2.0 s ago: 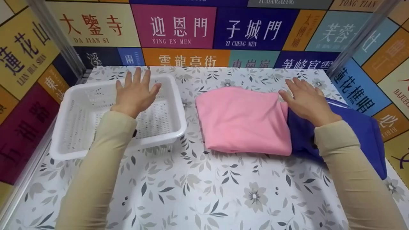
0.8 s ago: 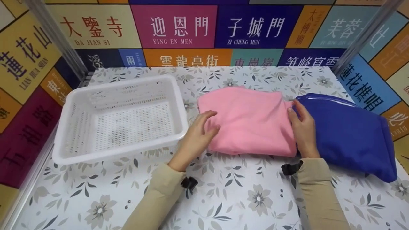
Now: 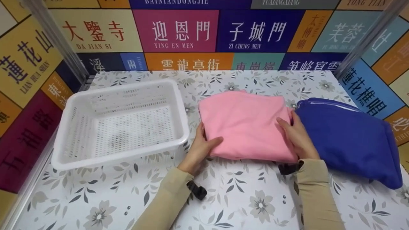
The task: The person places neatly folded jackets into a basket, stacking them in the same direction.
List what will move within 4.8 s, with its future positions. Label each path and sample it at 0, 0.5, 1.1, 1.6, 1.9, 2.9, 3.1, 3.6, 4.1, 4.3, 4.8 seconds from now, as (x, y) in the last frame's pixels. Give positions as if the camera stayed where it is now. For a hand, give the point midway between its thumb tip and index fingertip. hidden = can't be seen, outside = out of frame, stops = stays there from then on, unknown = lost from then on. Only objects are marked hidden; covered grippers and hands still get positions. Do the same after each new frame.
folded pink jacket: (247, 126) (244, 125) (235, 119) (234, 117) (235, 116) (245, 110) (247, 109) (246, 101) (234, 94) (228, 93) (204, 87)
left hand: (215, 126) (210, 123) (205, 118) (202, 118) (204, 119) (211, 118) (211, 118) (208, 112) (191, 101) (186, 100) (161, 90)
right hand: (289, 110) (281, 118) (274, 116) (274, 115) (273, 117) (284, 116) (287, 115) (289, 112) (280, 106) (274, 106) (249, 97)

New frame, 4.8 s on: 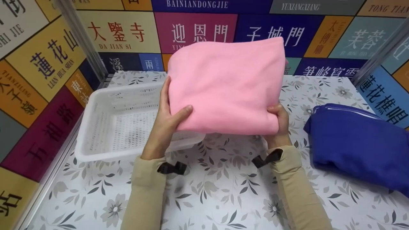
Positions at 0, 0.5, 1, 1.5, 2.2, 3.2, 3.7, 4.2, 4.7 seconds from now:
folded pink jacket: (226, 88) (204, 87) (183, 86) (157, 93) (146, 103) (140, 115) stops
left hand: (184, 88) (163, 86) (141, 87) (118, 93) (111, 103) (110, 113) (112, 116) (116, 120) (117, 122)
right hand: (268, 99) (249, 93) (230, 92) (206, 95) (192, 98) (179, 105) (178, 106) (178, 106) (179, 123)

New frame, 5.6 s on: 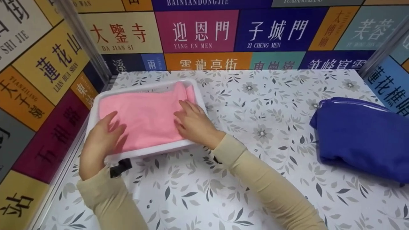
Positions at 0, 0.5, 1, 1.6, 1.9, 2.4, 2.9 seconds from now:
left hand: (126, 114) (139, 106) (165, 98) (191, 98) (204, 99) (244, 106) (280, 109)
right hand: (180, 115) (200, 112) (231, 101) (283, 94) (303, 88) (336, 88) (379, 95)

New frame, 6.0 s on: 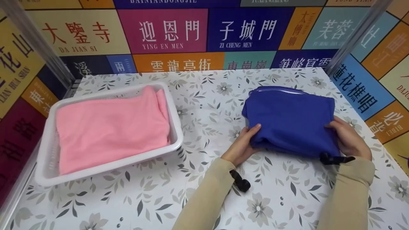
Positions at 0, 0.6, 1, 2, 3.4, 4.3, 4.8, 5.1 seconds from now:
folded blue jacket: (291, 121) (282, 118) (272, 116) (259, 112) (240, 112) (239, 108) (240, 105) (240, 102)
left hand: (263, 121) (253, 118) (244, 114) (232, 112) (211, 116) (204, 113) (205, 112) (205, 108)

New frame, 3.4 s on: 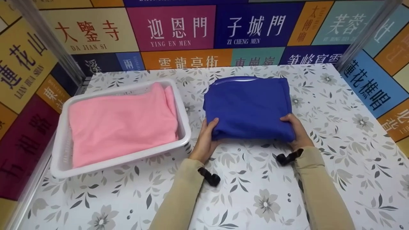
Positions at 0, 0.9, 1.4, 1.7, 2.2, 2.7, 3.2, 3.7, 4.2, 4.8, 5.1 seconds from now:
folded blue jacket: (248, 109) (247, 105) (248, 101) (248, 98) (244, 93) (231, 89) (215, 87) (191, 87) (160, 89) (125, 99) (114, 104)
left hand: (219, 113) (212, 109) (213, 108) (213, 105) (207, 102) (188, 95) (173, 88) (146, 88) (113, 92) (82, 105) (70, 110)
right hand: (284, 112) (282, 108) (284, 105) (286, 103) (284, 101) (271, 97) (257, 95) (234, 94) (206, 90) (173, 97) (161, 99)

